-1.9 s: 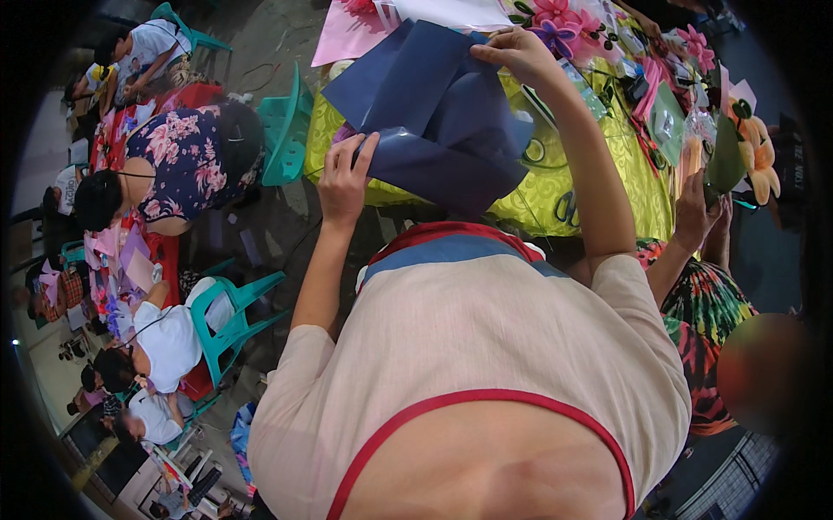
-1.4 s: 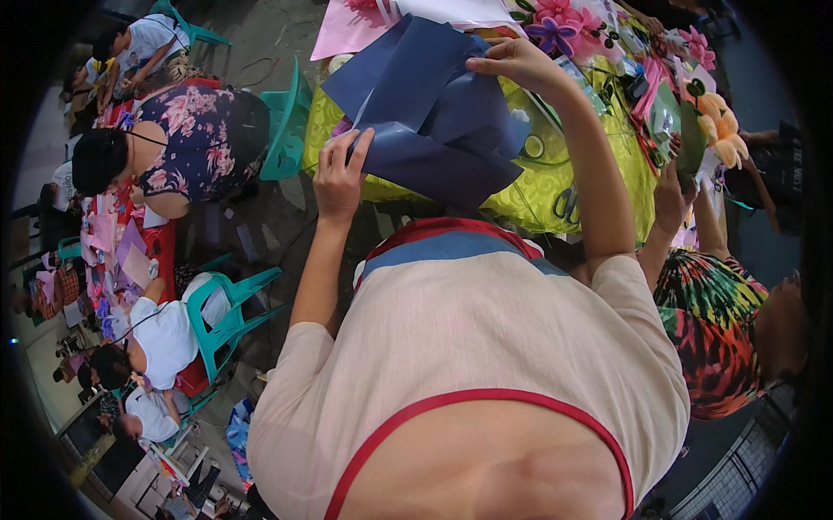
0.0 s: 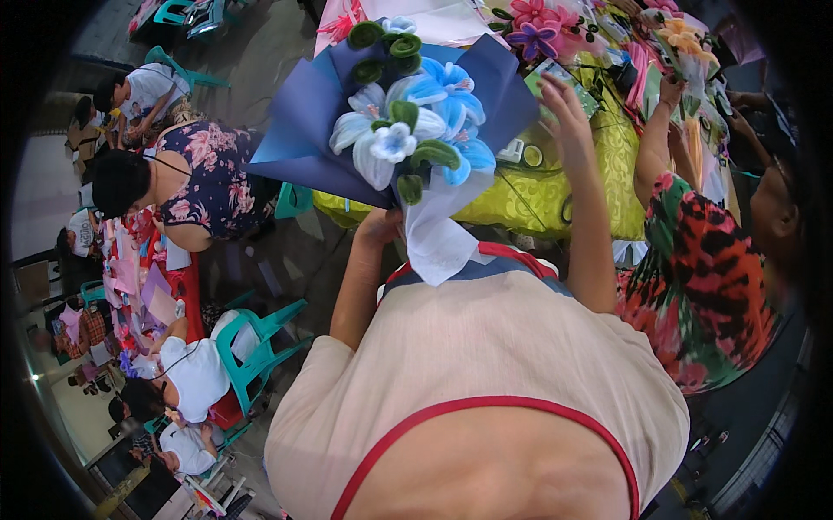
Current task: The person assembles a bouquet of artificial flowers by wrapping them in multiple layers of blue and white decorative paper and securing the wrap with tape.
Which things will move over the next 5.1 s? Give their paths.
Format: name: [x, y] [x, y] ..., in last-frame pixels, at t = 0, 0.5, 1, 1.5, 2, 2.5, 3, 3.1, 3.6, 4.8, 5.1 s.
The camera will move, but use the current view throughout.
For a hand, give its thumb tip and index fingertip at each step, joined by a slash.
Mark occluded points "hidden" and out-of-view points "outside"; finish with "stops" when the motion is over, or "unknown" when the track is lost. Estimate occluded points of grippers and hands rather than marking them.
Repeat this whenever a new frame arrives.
blue and white flower bouquet in blue wrapping paper: [397, 136] [417, 135] [386, 107] [405, 93] [421, 89] [411, 98] [423, 105] [425, 104] [413, 103] [430, 109] [430, 109]
left hand: [398, 211]/[417, 180] [402, 198]/[427, 181] [405, 169]/[395, 160] [372, 148]/[349, 119] [382, 140]/[359, 110] [378, 149]/[361, 119] [412, 163]/[379, 125] [417, 163]/[382, 126] [448, 142]/[411, 106] [496, 157]/[500, 125] [511, 153]/[513, 124]
right hand: [552, 86]/[538, 76] [497, 69]/[495, 57] [532, 104]/[527, 100] [546, 169]/[544, 165] [536, 175]/[534, 170] [519, 161]/[518, 157] [508, 138]/[513, 136] [507, 139]/[513, 138] [503, 141]/[514, 135] [509, 140]/[523, 136] [520, 133]/[529, 137]

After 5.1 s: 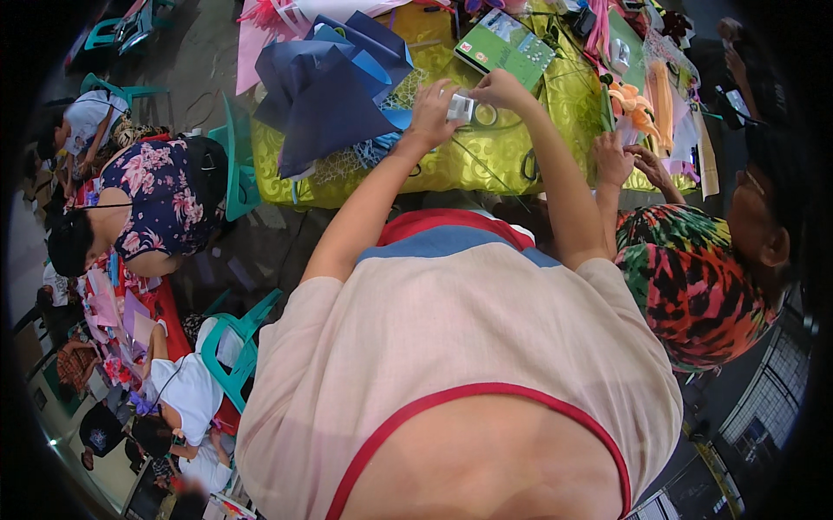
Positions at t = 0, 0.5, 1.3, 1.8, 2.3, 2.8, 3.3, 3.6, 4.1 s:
blue and white flower bouquet in blue wrapping paper: [332, 91] [332, 91] [332, 91] [332, 91] [332, 91] [332, 91] [332, 91] [332, 91] [347, 99]
left hand: [457, 117]/[456, 85] [455, 104]/[457, 100] [452, 115]/[462, 109] [453, 114]/[462, 110] [459, 115]/[465, 112] [462, 114]/[468, 113] [441, 161]/[450, 149] [331, 169]/[304, 155] [368, 70]/[363, 46]
right hand: [465, 94]/[477, 97] [466, 104]/[474, 107] [486, 107]/[491, 110] [478, 111]/[492, 119] [486, 113]/[494, 121] [504, 112]/[511, 115] [499, 93]/[502, 90] [457, 97]/[464, 89] [391, 46]/[412, 26]

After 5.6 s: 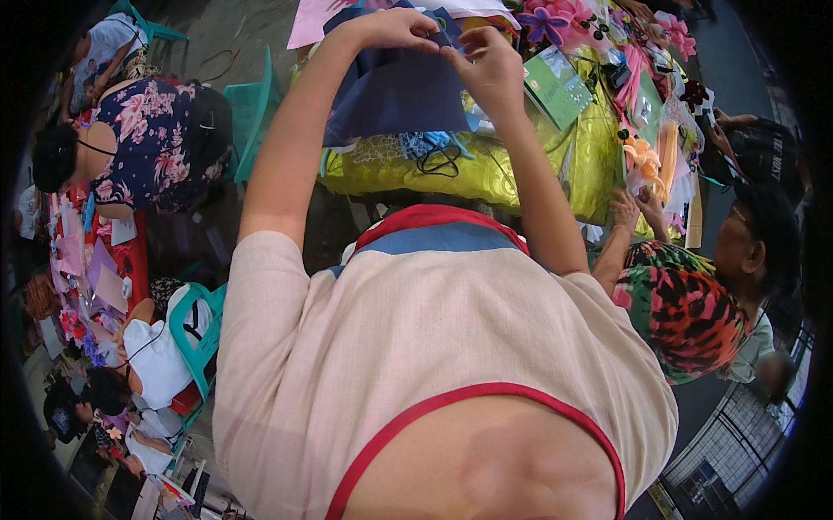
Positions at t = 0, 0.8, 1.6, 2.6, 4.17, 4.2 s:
blue and white flower bouquet in blue wrapping paper: [396, 78] [394, 78] [391, 76] [372, 68] [318, 59] [300, 71]
left hand: [426, 50]/[424, 41] [426, 55]/[413, 42] [411, 53]/[418, 42] [394, 36]/[401, 31] [319, 130]/[306, 108] [316, 135]/[304, 110]
right hand: [441, 51]/[465, 41] [434, 49]/[442, 47] [427, 46]/[440, 46] [404, 27]/[437, 34] [550, 49]/[530, 56] [552, 57]/[532, 64]

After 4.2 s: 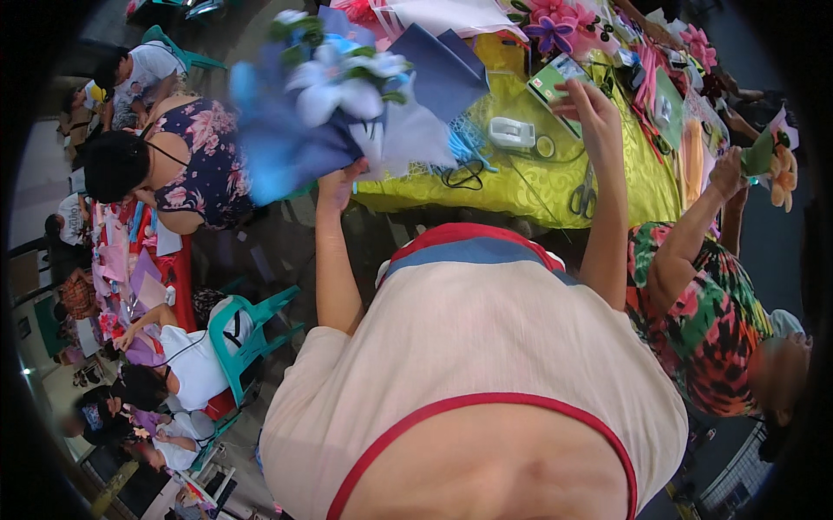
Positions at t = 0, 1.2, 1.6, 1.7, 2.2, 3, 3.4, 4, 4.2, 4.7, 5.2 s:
blue and white flower bouquet in blue wrapping paper: [349, 101] [392, 116] [421, 126] [431, 121] [440, 123] [444, 121] [424, 112] [420, 124] [423, 129] [456, 108] [469, 101]
left hand: [367, 160]/[355, 137] [381, 164]/[398, 144] [383, 189]/[384, 162] [346, 176]/[366, 158] [363, 174]/[361, 164] [376, 160]/[397, 145] [366, 160]/[388, 139] [311, 191]/[332, 159] [318, 185]/[341, 156] [416, 167]/[403, 128] [502, 177]/[506, 131]
right hand: [572, 81]/[556, 89] [475, 194]/[466, 147] [478, 202]/[468, 165] [486, 197]/[477, 161] [498, 191]/[489, 153] [495, 194]/[485, 162] [467, 183]/[463, 148] [478, 190]/[462, 162] [489, 190]/[470, 164] [511, 156]/[469, 161] [510, 156]/[472, 160]

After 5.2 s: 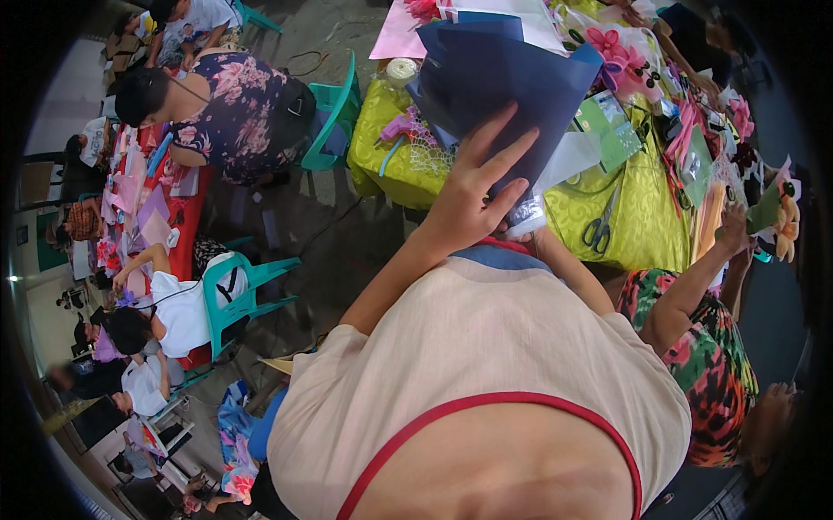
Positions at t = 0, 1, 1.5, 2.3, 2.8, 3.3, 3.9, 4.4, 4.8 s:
blue and white flower bouquet in blue wrapping paper: [505, 107] [493, 118] [493, 118] [440, 114] [443, 118] [447, 134] [456, 122] [454, 97] [459, 102]
left hand: [523, 183]/[536, 137] [330, 131]/[383, 92] [332, 143]/[381, 111] [403, 159]/[419, 148] [443, 197]/[448, 181] [447, 184]/[455, 176] [414, 167]/[438, 155] [439, 138]/[449, 129] [430, 160]/[448, 153]
right hand: [534, 172]/[496, 167] [539, 177]/[521, 157] [524, 199]/[518, 168] [463, 166]/[463, 157] [466, 171]/[471, 160] [486, 198]/[483, 166] [484, 195]/[493, 150] [471, 163]/[492, 134] [466, 162]/[495, 132]

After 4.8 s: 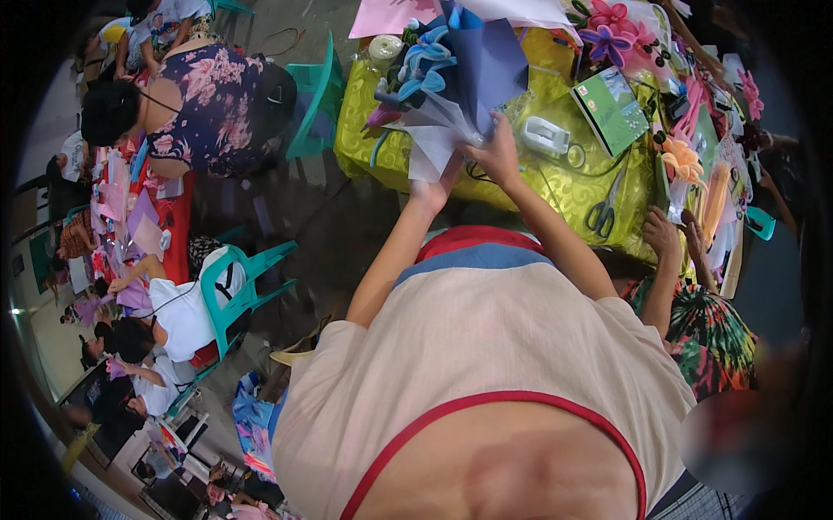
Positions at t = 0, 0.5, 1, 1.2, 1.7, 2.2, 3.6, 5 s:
two-tone blue paper sheet: [310, 120] [310, 120] [310, 120] [310, 120] [310, 120] [334, 117] [486, 186] [573, 127]
left hand: [422, 144]/[441, 134] [367, 259]/[370, 256] [342, 179]/[335, 166] [286, 116]/[272, 101] [318, 116]/[317, 109] [347, 135]/[336, 145] [424, 127]/[446, 103] [519, 117]/[517, 92]
right hand: [461, 144]/[491, 111] [470, 149]/[499, 111] [382, 151]/[377, 119] [312, 101]/[319, 81] [305, 95]/[318, 82] [351, 101]/[361, 94] [507, 160]/[484, 123] [616, 158]/[614, 152]

